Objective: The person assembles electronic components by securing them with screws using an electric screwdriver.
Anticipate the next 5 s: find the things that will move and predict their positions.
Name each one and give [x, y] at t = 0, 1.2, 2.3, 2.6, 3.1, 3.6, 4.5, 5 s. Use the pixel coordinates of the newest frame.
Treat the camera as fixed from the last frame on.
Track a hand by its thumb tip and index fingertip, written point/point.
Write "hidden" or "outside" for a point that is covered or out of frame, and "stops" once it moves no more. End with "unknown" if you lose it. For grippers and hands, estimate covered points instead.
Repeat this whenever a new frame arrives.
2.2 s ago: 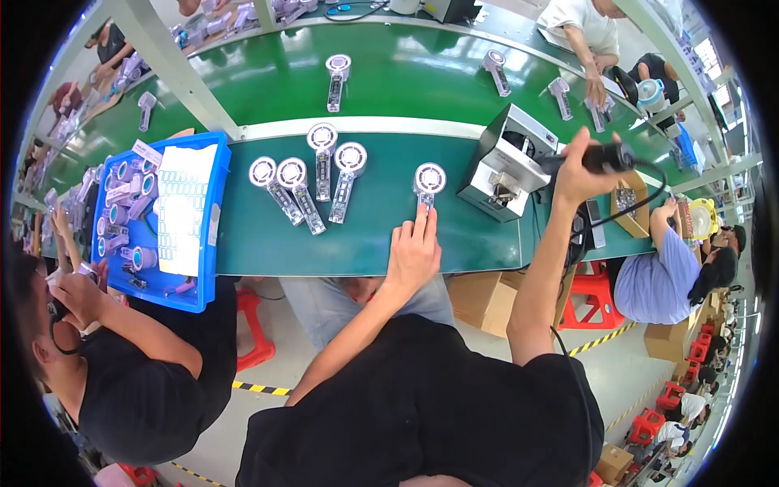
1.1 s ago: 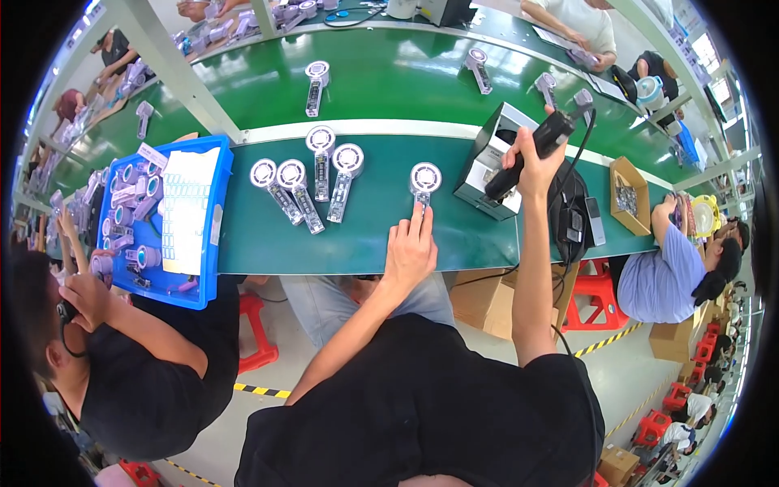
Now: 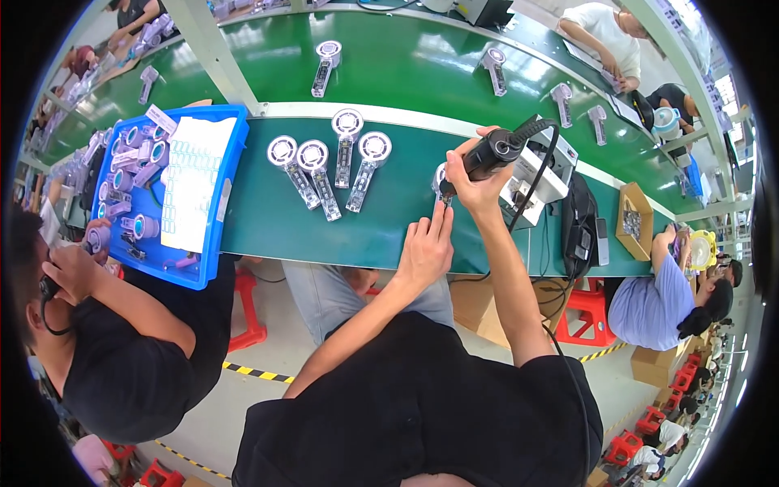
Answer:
black electric screwdriver: [483, 159] [524, 179] [535, 192] [531, 196] [519, 208] [542, 191] [559, 174] [515, 192]
right hand: [445, 153]/[476, 128] [494, 164]/[527, 145] [514, 179]/[554, 152] [504, 184]/[542, 154] [487, 200]/[520, 176] [512, 178]/[546, 157] [548, 151]/[573, 136] [478, 187]/[513, 154]

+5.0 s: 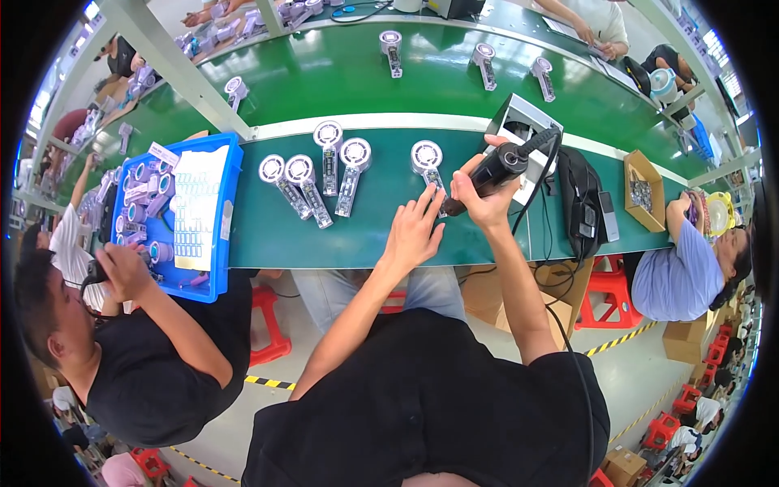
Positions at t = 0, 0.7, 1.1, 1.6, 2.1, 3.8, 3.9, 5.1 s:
black electric screwdriver: [491, 174] [478, 193] [528, 215] [541, 249] [543, 249] [541, 222] [541, 221] [552, 151]
lilac handheld fan: [431, 173] [413, 183] [421, 150] [375, 46] [434, 25] [309, 90] stops
lilac handheld fan: [484, 65] [484, 65] [484, 65] [484, 65] [484, 65] [399, 182] [395, 183] [347, 186]
lilac handheld fan: [543, 77] [543, 77] [543, 77] [543, 77] [543, 77] [430, 179] [427, 180] [435, 194]
left hand: [439, 227]/[442, 191] [437, 227]/[441, 194] [441, 188]/[443, 169] [382, 66]/[370, 53] [450, 45]/[422, 44] [435, 189]/[401, 178] [427, 192]/[392, 180] [424, 221]/[412, 205]
right hand: [452, 175]/[483, 136] [439, 194]/[464, 171] [507, 195]/[543, 187] [529, 230]/[559, 230] [525, 232]/[557, 233] [543, 198]/[564, 192] [540, 197]/[562, 190] [537, 129]/[568, 114]

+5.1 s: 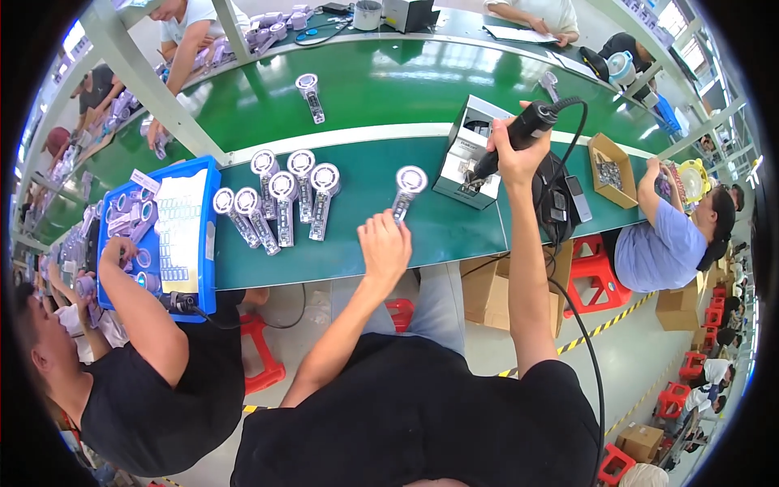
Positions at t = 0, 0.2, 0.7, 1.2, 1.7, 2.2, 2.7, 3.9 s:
black electric screwdriver: [511, 140] [508, 140] [506, 140] [509, 137] [485, 158] [467, 164] [457, 171] [495, 149]
lilac handheld fan: [405, 194] [416, 202] stops
left hand: [400, 225]/[387, 211] [421, 236]/[417, 211] [423, 239]/[421, 216] stops
right hand: [495, 122]/[522, 104] [490, 119]/[513, 99] [492, 116]/[514, 100] [491, 116]/[516, 100] [467, 143]/[491, 121] [440, 154]/[465, 130] [420, 171]/[442, 151] [478, 127]/[500, 112]

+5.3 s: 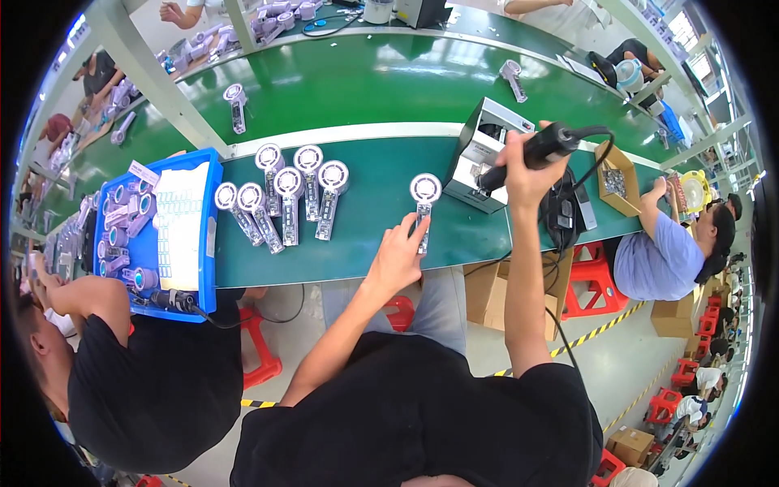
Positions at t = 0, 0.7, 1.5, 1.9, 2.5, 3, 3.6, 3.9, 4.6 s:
black electric screwdriver: [528, 156] [519, 176] [503, 212] [522, 194] [529, 143] [498, 192] [485, 224] [500, 214] [551, 219]
lilac handheld fan: [424, 208] [433, 192] [433, 191] [431, 192] [431, 192] [431, 192] [431, 191] [432, 193] [396, 73]
left hand: [423, 252]/[429, 217] [438, 236]/[444, 220] [439, 237]/[444, 221] [438, 236]/[442, 220] [440, 238]/[444, 209] [440, 237]/[444, 208] [436, 236]/[442, 209] [436, 235]/[443, 208] [418, 98]/[420, 76]
right hand: [505, 133]/[537, 122] [505, 156]/[526, 141] [472, 207]/[494, 189] [507, 179]/[530, 165] [515, 117]/[563, 97] [473, 183]/[536, 147] [446, 221]/[506, 186] [477, 203]/[537, 180] [558, 205]/[589, 205]

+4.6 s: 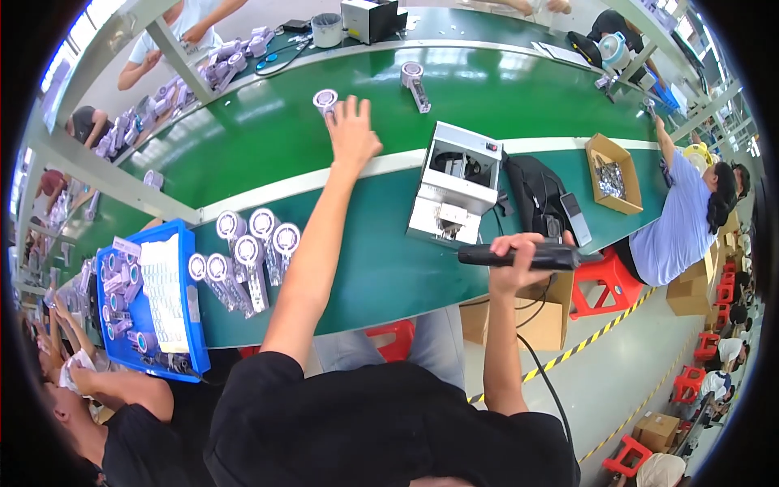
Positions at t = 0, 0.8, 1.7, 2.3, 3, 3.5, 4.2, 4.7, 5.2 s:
black electric screwdriver: [521, 256] [534, 197] [439, 208] [423, 221] [495, 183] [480, 183] [404, 214] [396, 224] [477, 188]
lilac handheld fan: [329, 112] [177, 221] stops
lilac handheld fan: [415, 85] [365, 162] [368, 270] stops
left hand: [366, 128]/[362, 104] [363, 191]/[370, 164] [400, 288]/[389, 260] [400, 288]/[389, 260] unknown
right hand: [527, 240]/[568, 229] [510, 175]/[577, 148] [409, 191]/[471, 141] [386, 214]/[435, 167] [463, 158]/[531, 119] [452, 153]/[505, 111] [365, 214]/[412, 157] [358, 225]/[391, 175] [439, 166]/[494, 125]

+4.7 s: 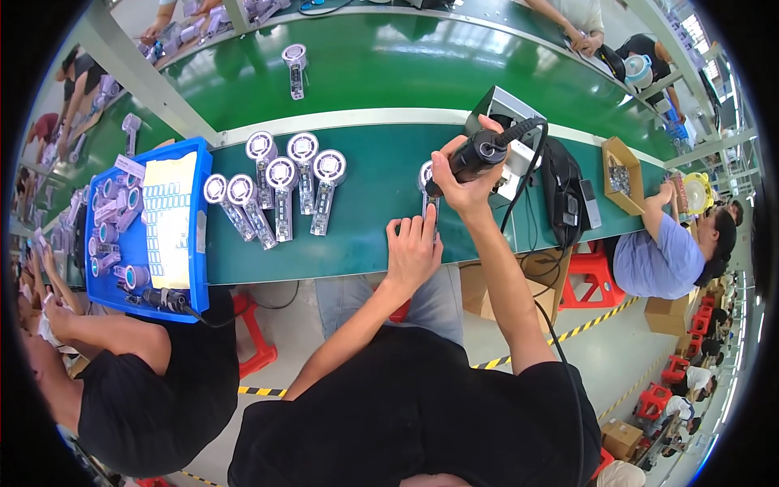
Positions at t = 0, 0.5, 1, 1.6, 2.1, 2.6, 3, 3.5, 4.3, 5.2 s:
black electric screwdriver: [470, 159] [545, 144] [544, 147] [514, 189] [511, 205] [543, 172] [546, 143] [518, 184] [488, 217] [478, 216]
lilac handheld fan: [430, 196] [433, 194] [433, 182] stops
left hand: [434, 236]/[430, 205] [437, 240]/[432, 201] [439, 233]/[444, 211] [438, 231]/[446, 216] [438, 231]/[445, 216] [438, 235]/[447, 214] [438, 233]/[445, 201] stops
right hand: [429, 155]/[476, 114] [516, 118]/[568, 98] [529, 119]/[570, 100] [490, 176]/[538, 142] [481, 199]/[520, 163] [530, 149]/[574, 132] [527, 116]/[571, 96] [497, 164]/[547, 134] [443, 213]/[494, 176] [433, 213]/[477, 177]

